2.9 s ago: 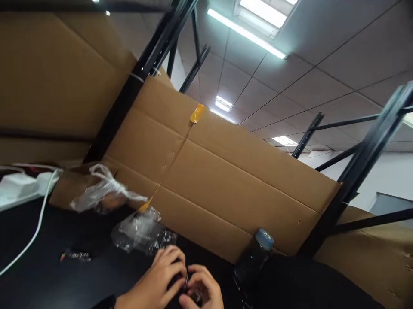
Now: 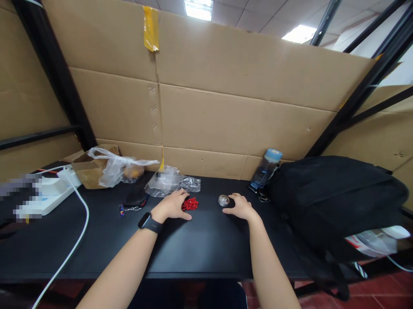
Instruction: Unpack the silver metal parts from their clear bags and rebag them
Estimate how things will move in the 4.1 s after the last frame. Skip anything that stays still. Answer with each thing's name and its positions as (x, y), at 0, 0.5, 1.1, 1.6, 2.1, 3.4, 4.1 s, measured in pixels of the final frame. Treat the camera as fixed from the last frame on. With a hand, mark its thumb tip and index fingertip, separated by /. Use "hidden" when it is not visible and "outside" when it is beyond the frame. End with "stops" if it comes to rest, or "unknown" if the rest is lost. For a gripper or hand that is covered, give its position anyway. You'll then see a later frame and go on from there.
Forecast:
silver metal disc: (223, 200) (224, 200) (222, 200) (211, 194) (206, 196) stops
left hand: (189, 219)/(191, 197) (193, 203)/(195, 198) (195, 199)/(197, 200) (202, 198)/(202, 197) (202, 196)/(204, 197) (203, 196)/(204, 196) (202, 193)/(203, 194)
right hand: (225, 211)/(228, 197) (223, 207)/(223, 193) (224, 203)/(222, 195) (210, 201)/(212, 189) (204, 203)/(208, 194) (206, 204)/(209, 195) (208, 199)/(206, 198)

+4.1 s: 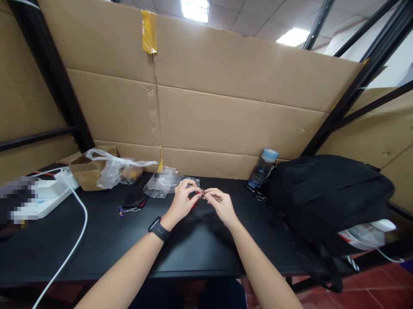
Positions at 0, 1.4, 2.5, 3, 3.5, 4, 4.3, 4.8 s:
silver metal disc: (203, 195) (209, 200) (218, 222) stops
silver metal disc: hidden hidden (221, 199) (222, 200) (213, 191) (204, 192) stops
small red peg: (200, 196) (203, 202) (220, 219) stops
left hand: (201, 193)/(202, 194) (207, 211)/(209, 197) (198, 204)/(199, 206) (201, 196)/(203, 197) (200, 193)/(201, 193) (201, 193)/(202, 194) stops
right hand: (207, 198)/(205, 198) (210, 204)/(209, 205) (222, 204)/(221, 197) (223, 203)/(222, 197) (215, 198)/(216, 190) (204, 201)/(207, 193) (204, 200)/(206, 196) (208, 197)/(207, 199)

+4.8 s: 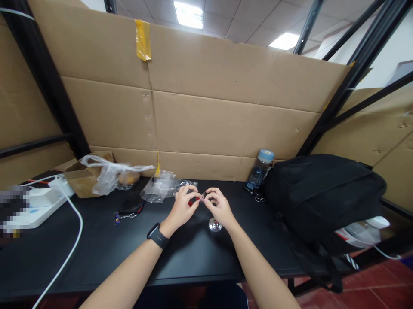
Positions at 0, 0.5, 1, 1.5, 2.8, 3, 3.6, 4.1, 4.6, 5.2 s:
silver metal disc: (203, 198) (204, 205) (206, 222) stops
silver metal disc: hidden hidden hidden (220, 202) (203, 197) (203, 197) (203, 197) (219, 202) stops
small red peg: (199, 198) (201, 202) (207, 217) (206, 221) (206, 221) (206, 221) (206, 221) (206, 221) hidden hidden
left hand: (199, 198)/(201, 199) (201, 204)/(204, 200) (191, 205)/(192, 204) (199, 210)/(197, 208) (201, 198)/(202, 200) (200, 198)/(201, 198) (200, 204)/(201, 205) (190, 204)/(192, 204) (206, 226)/(208, 218) (208, 222)/(208, 224)
right hand: (205, 200)/(205, 202) (208, 201)/(208, 203) (209, 215)/(209, 215) (220, 205)/(218, 198) (204, 206)/(205, 193) (204, 206)/(205, 194) (205, 205)/(206, 195) (222, 206)/(222, 201) (219, 203)/(215, 204) (218, 208)/(214, 204)

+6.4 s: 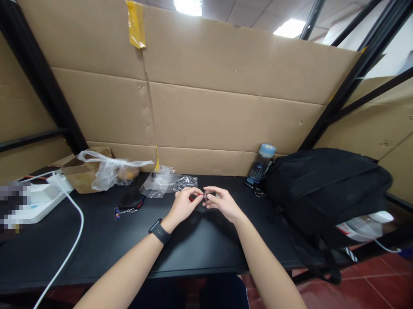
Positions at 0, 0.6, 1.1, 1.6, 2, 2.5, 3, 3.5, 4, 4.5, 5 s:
silver metal disc: (206, 197) (221, 187) (221, 188) (224, 186) (223, 188) (219, 197) (212, 211) (208, 208) (208, 210) (214, 215) (215, 213)
silver metal disc: (205, 197) (219, 187) (219, 188) (223, 186) (222, 188) (217, 198) (210, 211) (207, 209) (207, 211) (213, 216) (214, 214)
small red peg: (220, 194) (226, 189) (225, 189) (228, 186) (227, 187) (222, 195) (214, 209) (211, 206) (211, 207) (216, 212) (217, 211)
small red peg: (201, 197) (216, 185) (216, 186) (219, 185) (218, 187) hidden hidden hidden hidden hidden hidden
small clear zip bag: (188, 181) (192, 187) (203, 186) (210, 198) (215, 214) (208, 208) (202, 205) (201, 205) (201, 205) (204, 207) (206, 204)
left hand: (202, 196)/(203, 196) (192, 184)/(193, 182) (200, 186)/(204, 186) (199, 196)/(204, 197) (202, 206)/(205, 205) (204, 218)/(211, 212) (202, 218)/(206, 206) (203, 218)/(207, 206) (203, 218)/(207, 206) (204, 215)/(205, 209) (208, 213)/(205, 212)
right hand: (208, 196)/(205, 189) (219, 190)/(219, 181) (219, 191)/(219, 181) (222, 189)/(222, 180) (222, 191)/(221, 182) (217, 205)/(216, 194) (210, 222)/(211, 215) (207, 218)/(209, 213) (208, 220)/(209, 214) (216, 224)/(214, 217) (216, 224)/(215, 217)

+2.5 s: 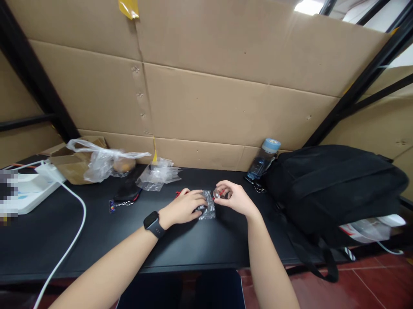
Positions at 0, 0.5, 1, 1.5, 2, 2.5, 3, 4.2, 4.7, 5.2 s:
silver metal disc: (218, 193) (210, 207) (207, 204) (206, 206) (212, 212) (214, 210) (216, 207) (225, 192) stops
silver metal disc: (217, 194) (209, 207) (206, 205) (205, 207) (211, 213) (212, 211) (215, 208) (224, 192) stops
small red peg: (222, 191) (213, 206) (210, 202) (210, 203) (214, 208) (215, 207) (218, 205) hidden (228, 189) (228, 191)
small clear zip bag: (206, 205) (201, 201) (200, 201) (200, 201) (203, 203) (205, 200) (205, 201) (201, 208) (202, 229) (214, 207)
left hand: (202, 214)/(209, 208) (200, 214)/(205, 201) (201, 214)/(205, 201) (201, 213)/(206, 201) (202, 210)/(204, 204) (207, 209)/(203, 208) (204, 207)/(204, 208) (197, 190)/(201, 185) (205, 231)/(206, 222) (204, 214)/(210, 218)
right hand: (216, 202)/(215, 189) (208, 218)/(210, 211) (205, 214)/(207, 208) (206, 215)/(207, 210) (214, 220)/(212, 213) (214, 220)/(214, 213) (216, 217)/(216, 212) (223, 197)/(223, 192) stops

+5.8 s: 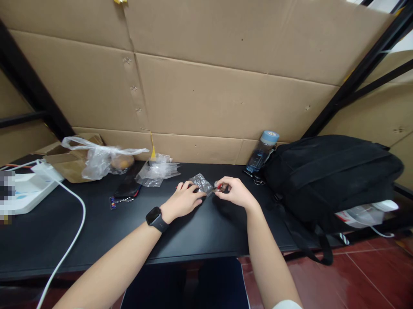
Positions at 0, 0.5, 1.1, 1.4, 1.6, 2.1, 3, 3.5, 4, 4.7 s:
silver metal disc: (219, 188) (213, 193) (206, 193) (203, 192) (203, 192) (205, 197) (206, 191) (206, 188) (206, 195) (205, 183)
silver metal disc: (218, 188) (211, 194) (205, 194) (203, 192) (203, 193) (204, 197) (205, 192) (205, 189) (205, 195) (204, 184)
small red peg: (222, 186) (214, 192) (209, 191) hidden hidden hidden hidden hidden hidden (207, 182)
small clear zip bag: (203, 185) (202, 186) (202, 186) (200, 185) (201, 184) (202, 189) (205, 183) (206, 187) (206, 195) (205, 184)
left hand: (201, 201)/(207, 196) (199, 206)/(209, 201) (198, 209)/(209, 204) (199, 209)/(208, 203) (199, 209)/(209, 204) (197, 209)/(208, 207) (196, 184)/(196, 184) (196, 188)/(200, 183) (199, 199)/(205, 194) (196, 184)/(200, 184)
right hand: (218, 193)/(217, 190) (212, 203)/(212, 196) (212, 199)/(207, 195) (211, 196)/(207, 192) (211, 195)/(207, 194) (207, 189)/(208, 184) (212, 186)/(211, 187) (215, 192)/(212, 185) (214, 202)/(208, 194) (212, 183)/(210, 187)

